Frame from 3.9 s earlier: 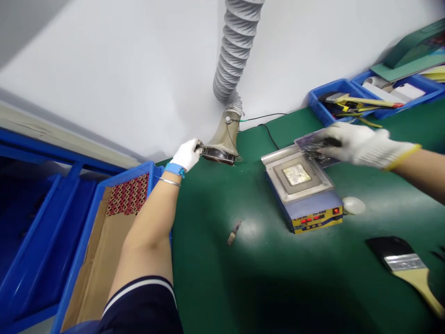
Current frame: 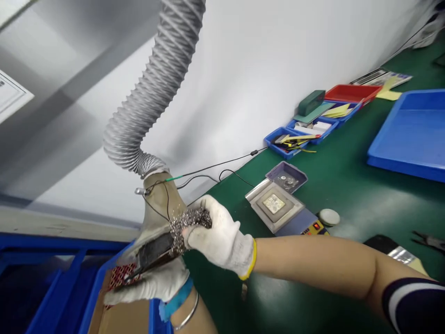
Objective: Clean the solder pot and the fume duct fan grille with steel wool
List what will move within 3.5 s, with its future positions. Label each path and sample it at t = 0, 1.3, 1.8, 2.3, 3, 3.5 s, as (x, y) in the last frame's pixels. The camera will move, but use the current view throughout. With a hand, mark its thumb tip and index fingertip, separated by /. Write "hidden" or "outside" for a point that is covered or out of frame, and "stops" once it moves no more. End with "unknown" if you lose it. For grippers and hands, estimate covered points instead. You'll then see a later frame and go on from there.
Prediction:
steel wool ball: (186, 225) (204, 241) (203, 251) (203, 247) (195, 225) (204, 250)
fume duct fan with grille and hood: hidden (193, 240) (187, 231) (181, 235) (178, 223) (185, 231)
right hand: (183, 235)/(190, 217) (204, 257)/(203, 216) (208, 269)/(208, 237) (204, 269)/(205, 241) (202, 249)/(207, 223) (204, 262)/(200, 236)

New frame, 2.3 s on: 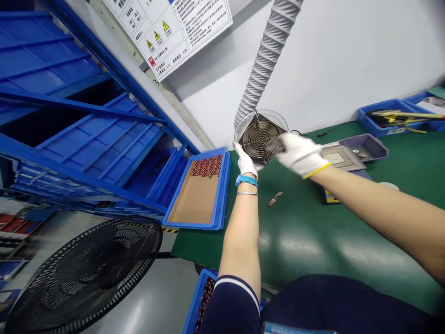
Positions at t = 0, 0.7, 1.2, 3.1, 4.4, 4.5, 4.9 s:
steel wool ball: (275, 146) (276, 132) (272, 151) (285, 128) (260, 157) (263, 136) (259, 141)
fume duct fan with grille and hood: (261, 138) (262, 131) (266, 135) (264, 142) (264, 147) stops
left hand: (235, 141)/(251, 144) (236, 144)/(249, 147) (258, 154)/(255, 151) (258, 160)/(258, 155) unknown
right hand: (273, 154)/(275, 146) (276, 144)/(280, 137) (271, 154)/(271, 144) (277, 144)/(279, 138) (260, 149)/(262, 144) stops

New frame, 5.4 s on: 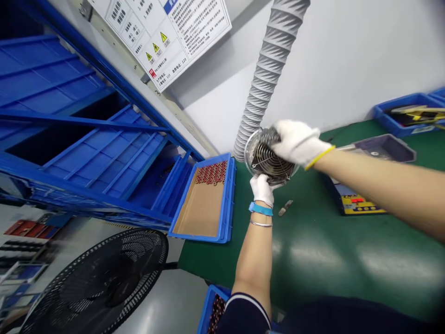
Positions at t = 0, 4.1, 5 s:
steel wool ball: (270, 137) (278, 147) (268, 145)
right hand: (266, 152)/(270, 149) (279, 153)/(282, 144) (276, 152)/(276, 146)

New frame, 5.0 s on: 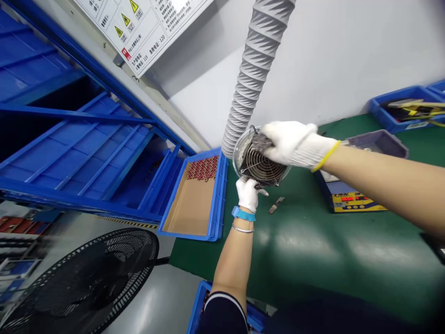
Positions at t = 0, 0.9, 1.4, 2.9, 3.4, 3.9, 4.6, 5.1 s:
steel wool ball: (261, 143) (288, 151) (252, 172) (270, 180) (289, 157) (275, 181) (282, 173) (283, 168)
right hand: (269, 151)/(269, 143) (280, 151)/(283, 146) (258, 179)/(262, 170) (279, 175)/(275, 162) (287, 170)/(286, 157) (288, 176)/(277, 166) (288, 174)/(282, 162) (285, 171)/(285, 162)

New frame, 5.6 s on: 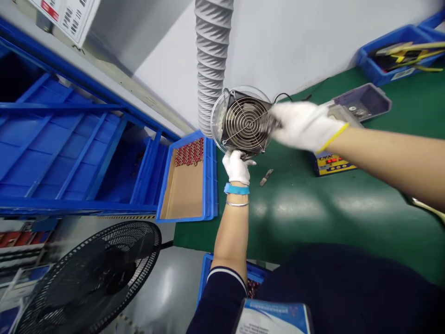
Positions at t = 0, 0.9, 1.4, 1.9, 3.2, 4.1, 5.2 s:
steel wool ball: (268, 123) (256, 153) (282, 141) (310, 128) (264, 153) (260, 147) (262, 140)
fume duct fan with grille and hood: (245, 122) (252, 126) (248, 128) (246, 133) (254, 129) (252, 126) (247, 126)
left hand: (244, 148)/(242, 148) (246, 152)/(244, 148) (244, 152)/(243, 150) (236, 155)/(235, 153) (245, 155)/(243, 149) stops
right hand: (266, 135)/(271, 127) (257, 142)/(258, 132) unknown

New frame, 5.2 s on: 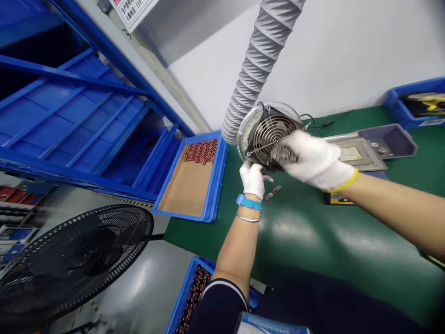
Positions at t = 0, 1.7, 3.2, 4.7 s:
steel wool ball: (283, 154) (260, 166) (263, 161) (305, 158)
fume duct fan with grille and hood: (272, 137) (274, 139) (278, 141) (283, 144)
right hand: (280, 154)/(280, 144) (265, 152)/(260, 142) (258, 164)/(262, 155) (294, 168)/(289, 160)

